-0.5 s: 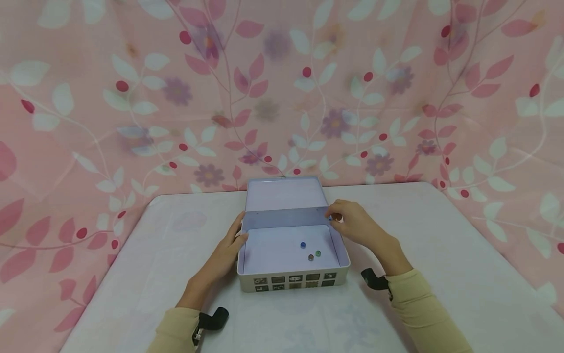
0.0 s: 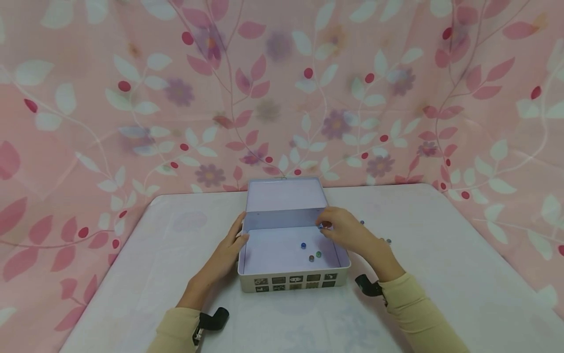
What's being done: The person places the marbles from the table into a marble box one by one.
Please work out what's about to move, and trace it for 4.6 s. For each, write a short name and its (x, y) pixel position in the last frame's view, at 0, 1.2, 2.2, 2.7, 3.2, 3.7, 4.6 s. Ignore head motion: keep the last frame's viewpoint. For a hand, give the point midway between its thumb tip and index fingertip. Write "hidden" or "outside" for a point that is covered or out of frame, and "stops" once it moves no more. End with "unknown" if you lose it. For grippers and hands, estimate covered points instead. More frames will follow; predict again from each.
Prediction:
blue glass marble: (321, 227) (306, 240) (304, 246) (307, 246) stops
right hand: (318, 230) (301, 246) (299, 251) (299, 249) (302, 243) (316, 228) (348, 211)

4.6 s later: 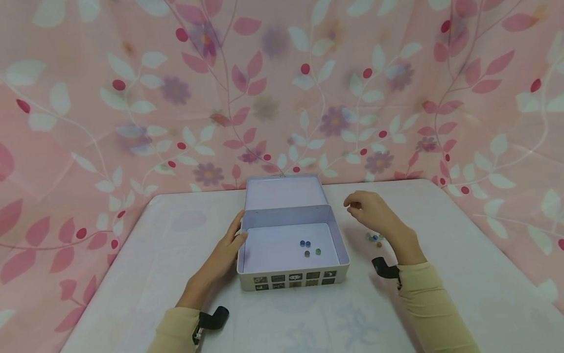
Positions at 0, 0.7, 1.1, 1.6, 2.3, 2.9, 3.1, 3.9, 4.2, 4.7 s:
blue glass marble: (361, 220) (361, 220) (361, 220) (361, 218) (361, 220) (359, 217) (355, 215) (346, 211) (339, 212) (330, 213)
right hand: (347, 208) (359, 211) (360, 216) (360, 221) (361, 224) (358, 220) (353, 217) (344, 212) (337, 213) (327, 217)

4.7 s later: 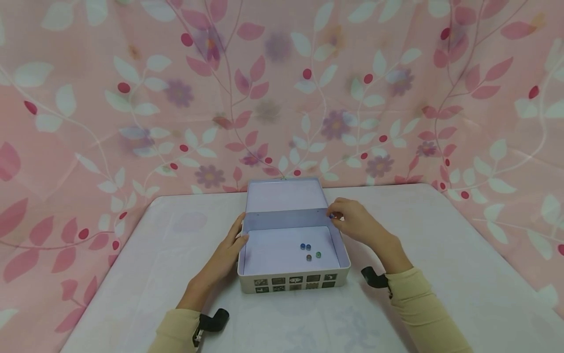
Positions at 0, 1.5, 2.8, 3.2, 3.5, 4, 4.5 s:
blue glass marble: (331, 216) (305, 238) (302, 253) stops
right hand: (328, 220) (300, 244) (298, 250) (298, 246) (303, 240) (313, 231) (323, 224)

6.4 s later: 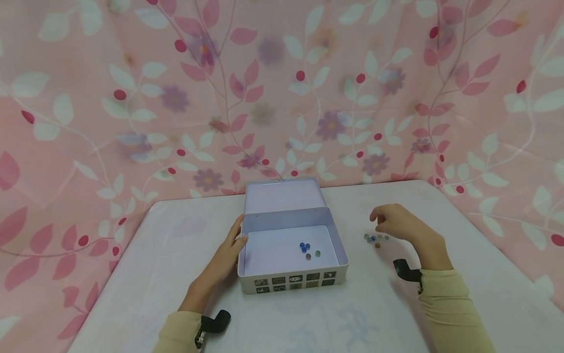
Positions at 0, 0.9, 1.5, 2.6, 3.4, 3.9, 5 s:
blue glass marble: (386, 237) (386, 237) (385, 236) (380, 225) (361, 222) (351, 221) (335, 218)
right hand: (372, 227) (386, 239) (385, 240) (378, 227) (359, 224) (348, 224) (333, 221)

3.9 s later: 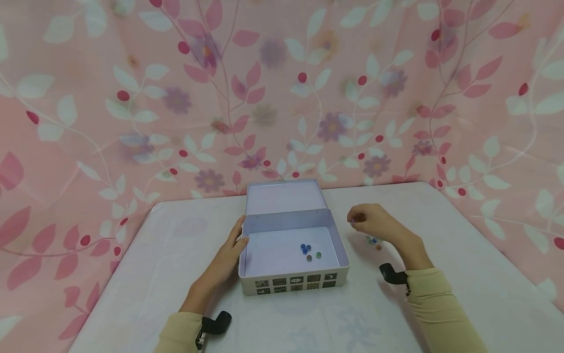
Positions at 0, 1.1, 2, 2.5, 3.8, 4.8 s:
blue glass marble: (352, 223) (337, 220) (323, 221) (316, 225) (294, 240) (296, 252)
right hand: (350, 225) (335, 222) (319, 225) (312, 230) (291, 244) (293, 254)

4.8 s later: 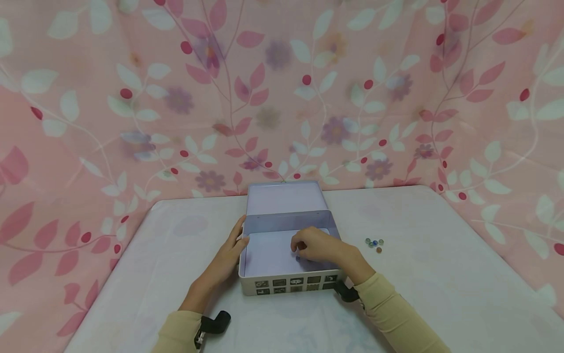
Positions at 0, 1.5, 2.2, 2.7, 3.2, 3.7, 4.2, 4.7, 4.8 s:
right hand: (294, 255) (311, 240) (328, 224) (340, 224) (350, 228) (366, 229) (377, 235) (381, 244) (380, 246)

